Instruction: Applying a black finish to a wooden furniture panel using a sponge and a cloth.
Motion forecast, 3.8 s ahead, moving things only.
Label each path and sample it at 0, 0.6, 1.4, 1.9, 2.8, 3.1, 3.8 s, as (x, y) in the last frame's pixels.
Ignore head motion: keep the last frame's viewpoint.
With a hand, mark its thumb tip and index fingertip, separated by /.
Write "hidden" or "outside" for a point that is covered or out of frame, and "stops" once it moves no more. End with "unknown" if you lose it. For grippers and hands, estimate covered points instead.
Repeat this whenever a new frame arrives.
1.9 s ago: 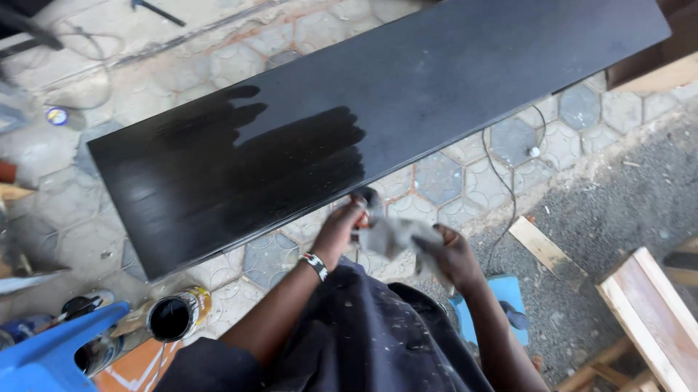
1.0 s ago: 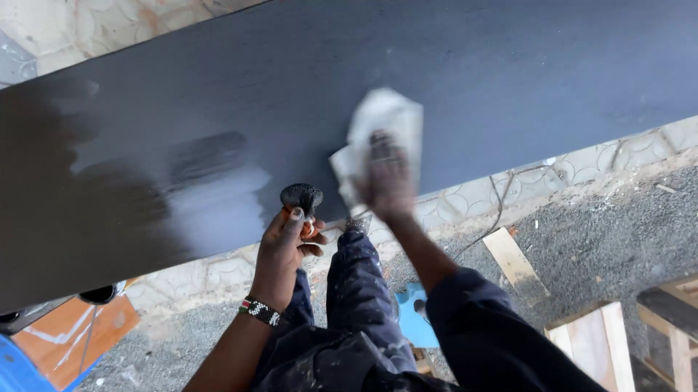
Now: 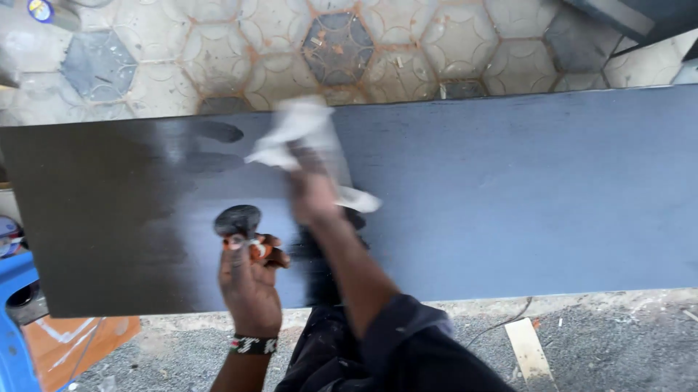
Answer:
black-tipped applicator brush with orange handle: (241, 229) (306, 202) (480, 160) (558, 168) (412, 272) (359, 290) (536, 280)
white wiping cloth: (308, 147) (403, 174) (431, 179) outside (502, 239) (477, 158) (532, 213)
left hand: (236, 236)/(253, 238) (302, 213)/(311, 224) (480, 169)/(477, 182) (563, 180)/(550, 182) (412, 283)/(423, 284) (358, 303)/(373, 298) (535, 289)/(531, 296)
right hand: (308, 167)/(308, 169) (373, 192)/(378, 158) (406, 210)/(409, 182) outside (513, 244)/(527, 225) (436, 189)/(458, 164) (513, 252)/(527, 215)

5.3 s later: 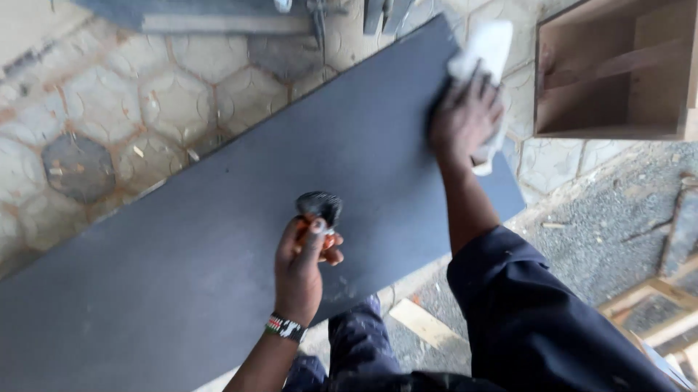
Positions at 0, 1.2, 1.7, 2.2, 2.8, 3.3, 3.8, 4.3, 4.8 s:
black-tipped applicator brush with orange handle: (321, 213) outside outside outside outside outside outside outside outside
white wiping cloth: (482, 76) (173, 325) outside outside outside stops
left hand: (314, 223)/(322, 231) outside outside outside outside outside outside outside outside
right hand: (451, 85)/(478, 67) (167, 358)/(169, 334) outside outside outside outside outside outside outside

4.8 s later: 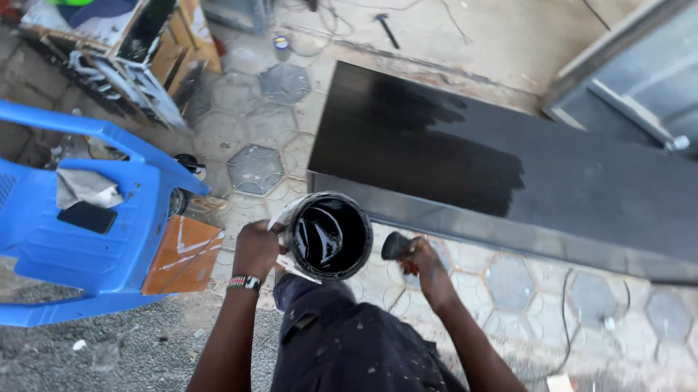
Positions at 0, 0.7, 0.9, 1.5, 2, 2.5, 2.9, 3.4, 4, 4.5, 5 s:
black-tipped applicator brush with orange handle: (399, 250) (451, 274) (454, 279) (506, 350) (523, 362) (520, 379) outside outside outside outside (513, 365)
open can of black paint: (325, 235) (415, 285) (411, 287) (470, 307) (520, 345) (537, 383) (538, 379) (536, 373) (542, 377) (546, 376) (524, 324)
left hand: (275, 230)/(278, 226) (370, 268)/(361, 261) (369, 273)/(357, 255) (419, 284)/(420, 256) (451, 309)/(460, 278) (455, 338)/(469, 299) (458, 337)/(467, 303) (461, 340)/(462, 308) (467, 347)/(463, 311) (470, 341)/(470, 308) (457, 303)/(453, 280)
right hand: (409, 252)/(400, 248) (461, 288)/(456, 259) (463, 294)/(458, 262) (523, 367)/(513, 339) (524, 373)/(527, 351) (493, 352)/(496, 346) (535, 385)/(523, 365) outside outside outside (533, 381)/(533, 362)

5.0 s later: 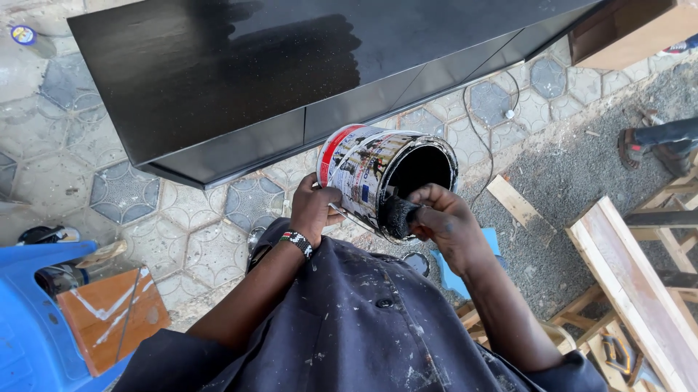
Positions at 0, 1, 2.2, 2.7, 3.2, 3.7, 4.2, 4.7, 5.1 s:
black-tipped applicator brush with orange handle: (400, 217) (354, 150) (329, 114) (375, 99) (454, 59) (432, 68) (373, 84) (304, 89) outside
open can of black paint: (387, 180) (326, 135) outside outside outside outside outside outside outside
left hand: (338, 197)/(331, 179) (271, 143)/(274, 134) (322, 8)/outside (305, 33)/(299, 6) (314, 6)/outside (314, 9)/outside (313, 2)/outside outside (327, 21)/outside
right hand: (419, 218)/(412, 203) (364, 138)/(354, 126) (334, 120)/(335, 116) (378, 104)/(374, 109) (454, 64)/(451, 60) (429, 73)/(424, 72) (379, 82)/(378, 80) (305, 93)/(308, 86) (388, 2)/outside

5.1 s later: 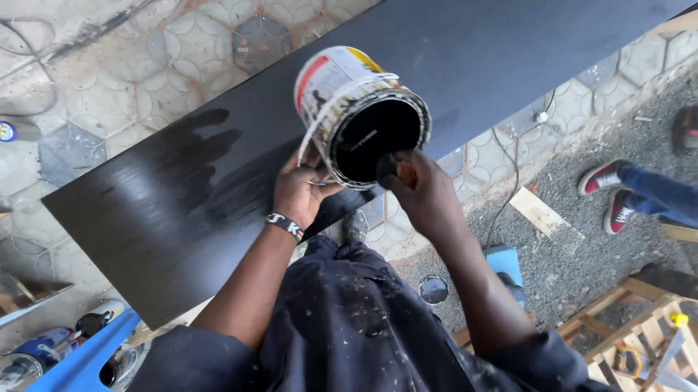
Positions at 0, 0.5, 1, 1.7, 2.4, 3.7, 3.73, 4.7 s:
black-tipped applicator brush with orange handle: (393, 171) (395, 176) (397, 181) (409, 180) (397, 148) (327, 187) (350, 176) (291, 196)
open can of black paint: (363, 117) (392, 154) (382, 148) (345, 129) (295, 79) (308, 72) stops
left hand: (322, 179)/(319, 143) (340, 207)/(338, 161) (332, 204)/(330, 154) (305, 189)/(300, 145) (265, 139)/(252, 100) (277, 112)/(268, 93) (275, 113)/(267, 93) (277, 121)/(267, 103)
right hand: (391, 182)/(395, 160) (376, 164)/(379, 158) (399, 161)/(396, 170) (418, 172)/(412, 173) (390, 152)/(392, 151) (330, 184)/(331, 185) (351, 168)/(352, 169) (303, 196)/(307, 197)

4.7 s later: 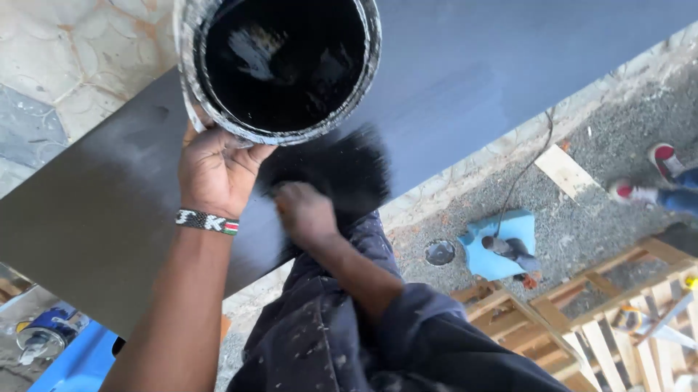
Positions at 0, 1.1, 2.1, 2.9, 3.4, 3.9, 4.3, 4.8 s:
black-tipped applicator brush with orange handle: (279, 198) (361, 270) (363, 227) (347, 222) (395, 93) (381, 83) (470, 53) (443, 67)
open can of black paint: (279, 57) (293, 144) (335, 205) (312, 186) (227, 57) (204, 44) (200, 51) (193, 27)
left hand: (239, 137)/(219, 113) (252, 239)/(230, 193) (278, 291)/(263, 217) (264, 272)/(246, 200) (216, 175)/(180, 129) (187, 156)/(142, 106) (176, 154)/(143, 102) (174, 140)/(144, 89)
right hand: (294, 196)/(299, 198) (359, 279)/(354, 243) (379, 216)/(379, 203) (358, 207)/(352, 207) (405, 92)/(403, 84) (378, 97)/(379, 93) (468, 61)/(470, 57) (440, 77)/(432, 72)

